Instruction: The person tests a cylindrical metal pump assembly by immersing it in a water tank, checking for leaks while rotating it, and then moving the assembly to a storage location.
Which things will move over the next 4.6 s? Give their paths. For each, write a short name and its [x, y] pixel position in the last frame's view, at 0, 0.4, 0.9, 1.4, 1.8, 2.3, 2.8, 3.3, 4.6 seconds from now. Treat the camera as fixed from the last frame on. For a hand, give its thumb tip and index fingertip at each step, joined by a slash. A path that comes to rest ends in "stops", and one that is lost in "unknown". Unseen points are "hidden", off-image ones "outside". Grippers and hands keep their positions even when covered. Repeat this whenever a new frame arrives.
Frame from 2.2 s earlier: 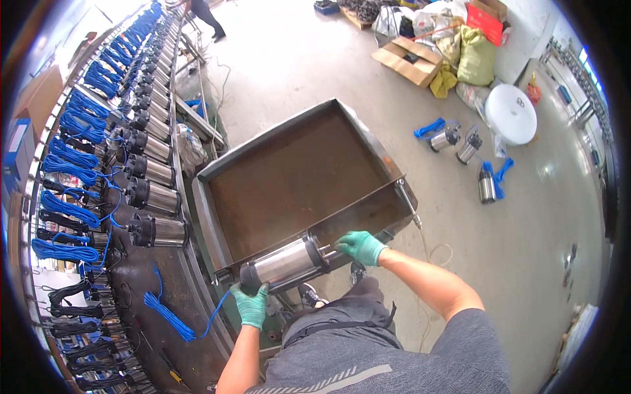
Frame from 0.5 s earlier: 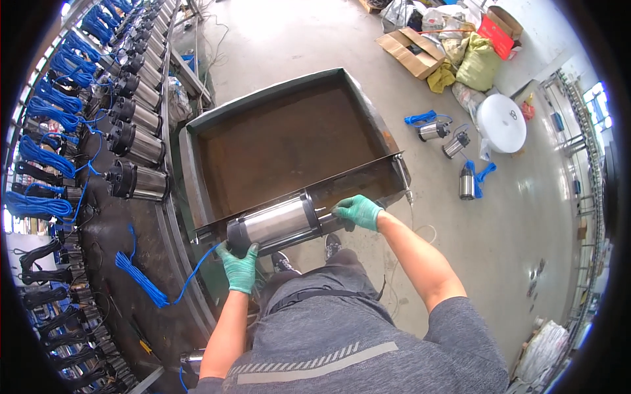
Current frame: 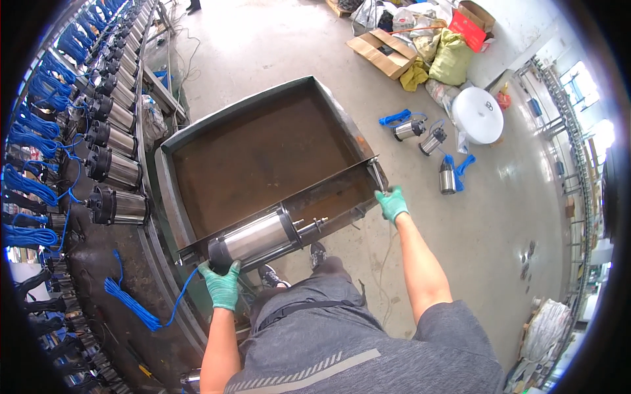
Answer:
metal air nozzle with thin hose: [379, 177] [373, 170] [337, 222] [337, 223] [336, 224] [337, 222] [385, 179] [368, 187] [368, 187]
left hand: [238, 263]/[213, 259] [239, 262]/[214, 258] [236, 261]/[213, 260] [238, 263]/[214, 261] [239, 262]/[215, 261] [237, 262]/[214, 260] [240, 261]/[216, 259] [243, 258]/[221, 255] [204, 256]/[216, 258]
right hand: [376, 192]/[387, 192] [361, 166]/[363, 163] [334, 209]/[328, 213] [335, 211]/[330, 213] [332, 209]/[330, 215] [331, 209]/[328, 214] [382, 168]/[384, 163] [321, 179]/[326, 164] [289, 204]/[290, 199]

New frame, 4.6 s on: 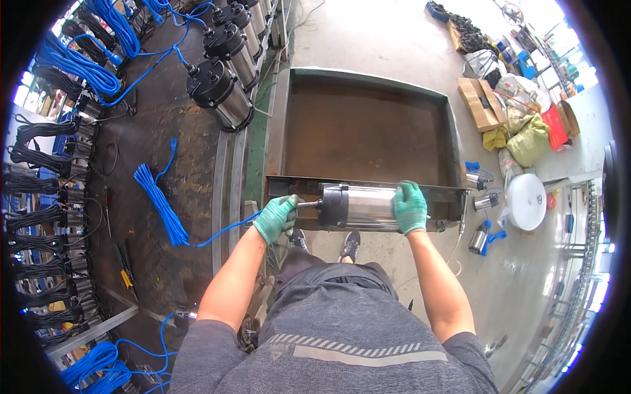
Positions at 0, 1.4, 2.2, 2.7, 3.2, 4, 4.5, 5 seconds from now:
left hand: [296, 194]/[304, 202] [301, 217]/[300, 206] [301, 199]/[296, 211] [304, 211]/[300, 204] [305, 208]/[299, 208] [293, 205]/[296, 196] [292, 191]/[293, 202] [288, 211]/[279, 208]

